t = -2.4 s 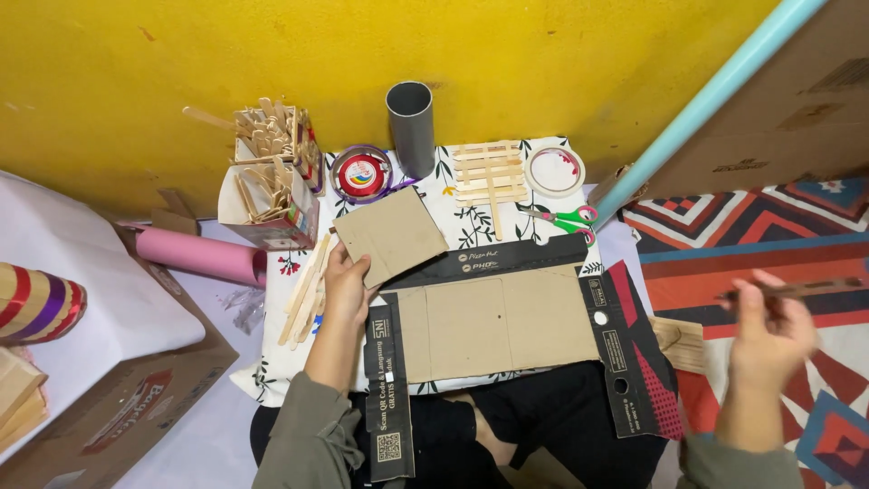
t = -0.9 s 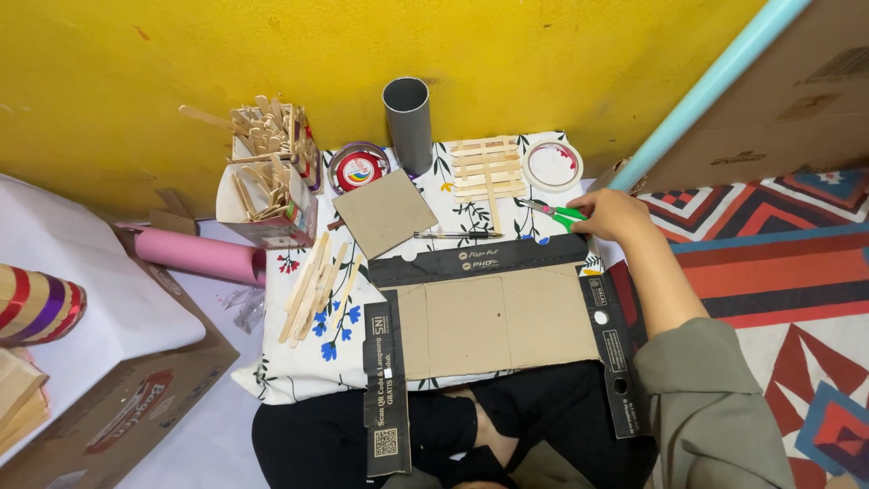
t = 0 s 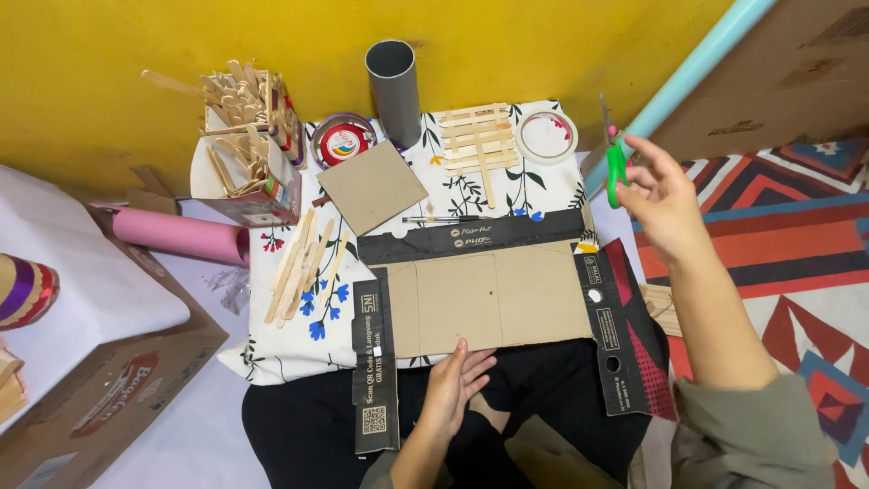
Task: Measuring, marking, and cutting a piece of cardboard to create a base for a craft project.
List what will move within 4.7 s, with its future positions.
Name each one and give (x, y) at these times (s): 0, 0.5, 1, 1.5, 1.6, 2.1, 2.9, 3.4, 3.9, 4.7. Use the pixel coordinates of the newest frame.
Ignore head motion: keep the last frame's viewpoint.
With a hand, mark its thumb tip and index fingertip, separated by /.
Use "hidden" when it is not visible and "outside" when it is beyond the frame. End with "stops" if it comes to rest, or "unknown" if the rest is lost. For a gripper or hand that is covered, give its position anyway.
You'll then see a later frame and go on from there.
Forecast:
green-handled scissors: (614, 153) (526, 422) (508, 397) stops
flattened pizza box cardboard: (492, 296) (490, 309) (487, 313) (488, 313) (487, 312) (482, 315) (489, 322) (489, 327) (493, 332) (492, 334)
left hand: (459, 340)/(484, 348) (478, 350)/(491, 359) (478, 359)/(488, 368) (478, 361)/(482, 358) (478, 360)/(485, 362) (477, 353)/(472, 343) (484, 364)/(478, 360) (478, 362)/(477, 361) (482, 368)/(478, 366) (482, 369)/(480, 370)
right hand: (618, 193)/(628, 140) (505, 452)/(505, 431) (491, 425)/(493, 412) (490, 427)/(497, 417) (489, 427)/(498, 421) (484, 429)/(497, 428) (485, 427)/(500, 426) (481, 432)/(495, 427) (485, 429)/(495, 423) (483, 425)/(497, 425)

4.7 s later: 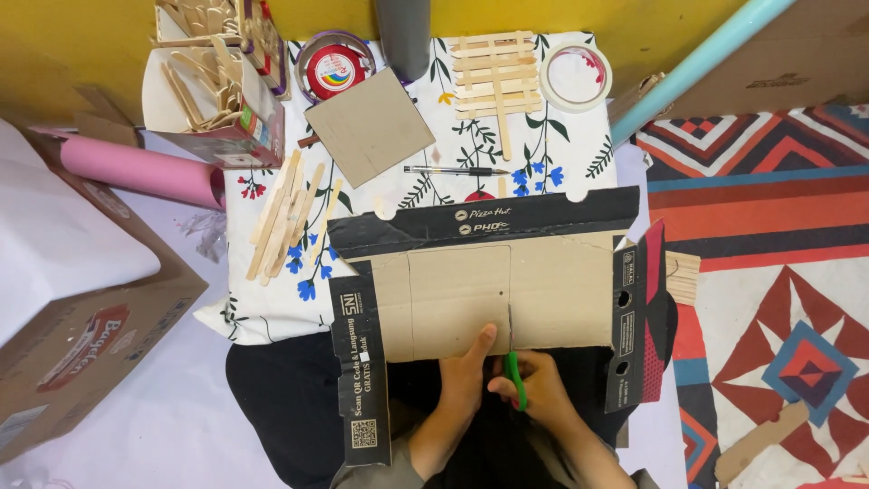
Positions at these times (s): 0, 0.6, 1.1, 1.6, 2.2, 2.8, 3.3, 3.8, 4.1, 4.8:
green-handled scissors: (513, 355) (517, 418) (537, 334) (531, 327) (515, 323) (494, 344) (506, 351) (503, 344) (501, 344) (513, 338)
flattened pizza box cardboard: (498, 291) (482, 280) (480, 281) (478, 281) (475, 276) (477, 280) (481, 284) (489, 285) (488, 285) (499, 291)
left hand: (489, 330)/(486, 330) (474, 319)/(459, 305) (470, 320)/(458, 305) (463, 318)/(464, 303) (461, 313)/(463, 302) (462, 319)/(466, 315) (466, 326)/(466, 322) (465, 330)/(465, 315) (464, 327)/(461, 316) (478, 334)/(474, 322)
right hand: (488, 388)/(501, 386) (503, 467)/(516, 435) (503, 342)/(520, 327) (501, 358)/(503, 332) (491, 355)/(493, 323) (479, 380)/(478, 359) (505, 376)/(493, 383) (490, 377)/(488, 364) (486, 376)/(482, 356) (494, 379)/(480, 332)

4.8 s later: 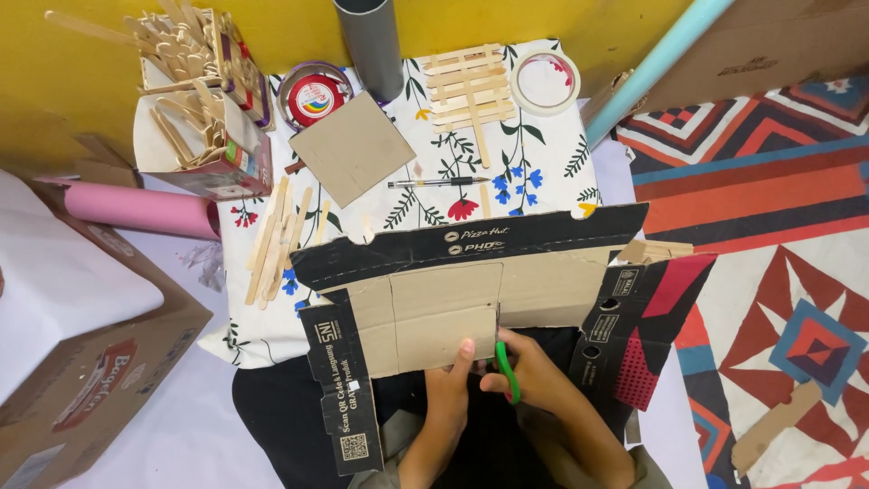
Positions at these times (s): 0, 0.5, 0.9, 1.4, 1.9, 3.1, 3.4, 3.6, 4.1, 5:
green-handled scissors: (501, 348) (499, 348) (498, 348) (498, 344) (500, 340) (504, 335) (504, 334) (505, 332) (507, 328) (509, 323)
flattened pizza box cardboard: (486, 302) (484, 299) (485, 300) (485, 301) (487, 303) (489, 305) (490, 306) (490, 307) (493, 312) (495, 319)
left hand: (468, 346)/(465, 335) (466, 345)/(461, 329) (466, 345)/(459, 327) (466, 347)/(461, 331) (469, 348)/(463, 333) (471, 351)/(462, 333) (472, 350)/(462, 331) (473, 353)/(465, 335) (475, 357)/(468, 339) (476, 364)/(475, 348)
right hand: (483, 390)/(471, 345) (476, 386)/(472, 345) (472, 384)/(472, 343) (474, 378)/(472, 342) (477, 374)/(474, 343) (479, 369)/(481, 339) (479, 369)/(480, 333) (483, 367)/(484, 332) (482, 363)/(483, 325) (481, 358)/(489, 336)

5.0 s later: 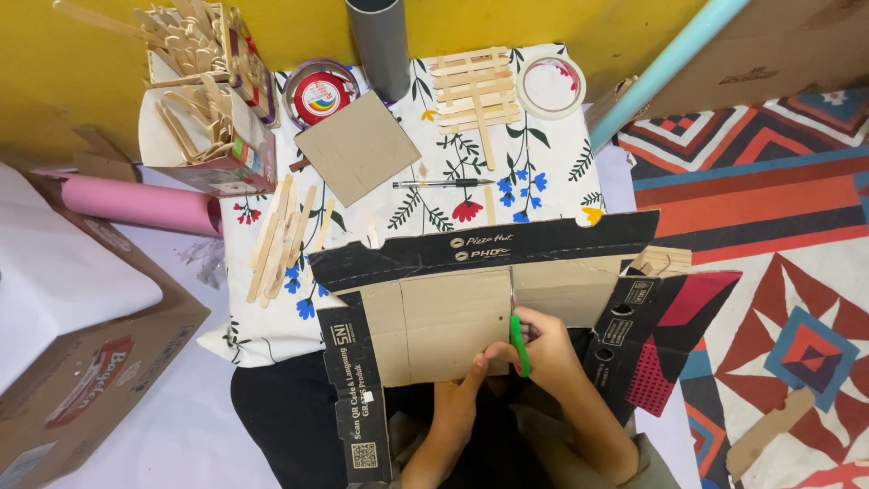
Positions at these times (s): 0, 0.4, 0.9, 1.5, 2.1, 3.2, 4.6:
green-handled scissors: (515, 321) (517, 318) (546, 323) (606, 333) (510, 328) stops
flattened pizza box cardboard: (500, 316) (503, 319) (503, 320) (487, 260) (462, 286) (456, 282) (454, 288)
left hand: (481, 361)/(479, 345) (483, 364)/(476, 343) (474, 365)/(477, 349) (443, 324)/(440, 322) (421, 303)/(421, 312) (469, 287)/(454, 278) (480, 291)/(467, 285)
right hand: (486, 355)/(494, 333) (486, 351)/(492, 325) (527, 373)/(531, 342) (588, 399)/(583, 354) (493, 360)/(498, 350) (494, 351)/(497, 341) (495, 367)/(495, 345)

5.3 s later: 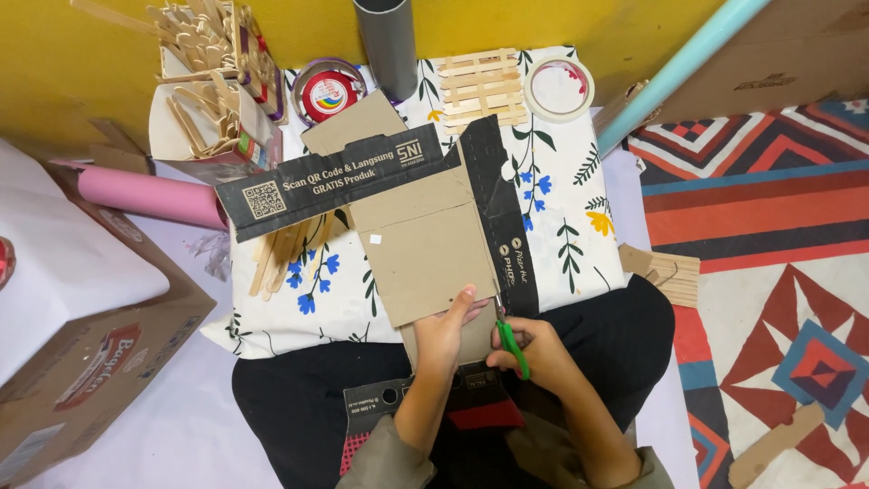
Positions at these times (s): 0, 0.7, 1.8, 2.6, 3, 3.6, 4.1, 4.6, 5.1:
green-handled scissors: (504, 329) (504, 319) (507, 319) (505, 318) (507, 317) (507, 312) (507, 307) (508, 301) (512, 298)
flattened pizza box cardboard: (448, 287) (450, 289) (451, 295) (452, 300) (452, 300) (454, 304) (454, 306) (457, 310) (461, 315)
left hand: (473, 287)/(463, 282) (475, 295)/(467, 289) (476, 295)/(467, 291) (477, 303)/(457, 295) (476, 305)/(463, 298) (480, 310)/(473, 308) (481, 311)/(467, 306) (488, 316)/(461, 303) (489, 320)/(469, 305)
right hand: (485, 365)/(494, 347) (485, 355)/(493, 337) (486, 355)/(497, 337) (484, 356)/(492, 335) (484, 352)/(494, 333) (481, 346)/(492, 328) (475, 340)/(495, 328) (480, 336)/(506, 322) (479, 330)/(503, 320)

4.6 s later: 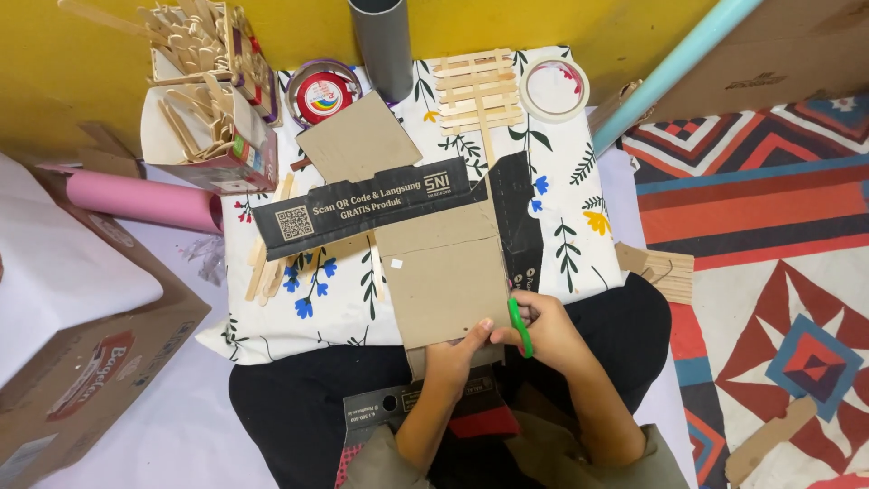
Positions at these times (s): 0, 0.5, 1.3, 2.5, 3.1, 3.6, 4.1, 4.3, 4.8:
green-handled scissors: (513, 304) (517, 302) (515, 298) (557, 325) (648, 311) (674, 295) (554, 337) (544, 331) (517, 335)
flattened pizza box cardboard: (462, 314) (466, 318) (466, 325) (451, 269) (459, 293) (457, 257) (418, 279) (422, 274) (419, 281)
left hand: (493, 319)/(465, 306) (494, 323)/(473, 308) (489, 337)/(477, 318) (440, 312)/(439, 288) (471, 320)/(465, 298) (487, 292)/(483, 252) (463, 298)/(461, 296) (466, 291)/(469, 291) (461, 300)/(461, 290)
right hand: (486, 340)/(512, 326) (485, 334)/(509, 323) (490, 331)/(499, 319) (540, 371)/(536, 343) (585, 314)/(622, 286) (598, 291)/(640, 287) (500, 330)/(525, 329) (509, 340)/(522, 324) (511, 367)/(507, 357)

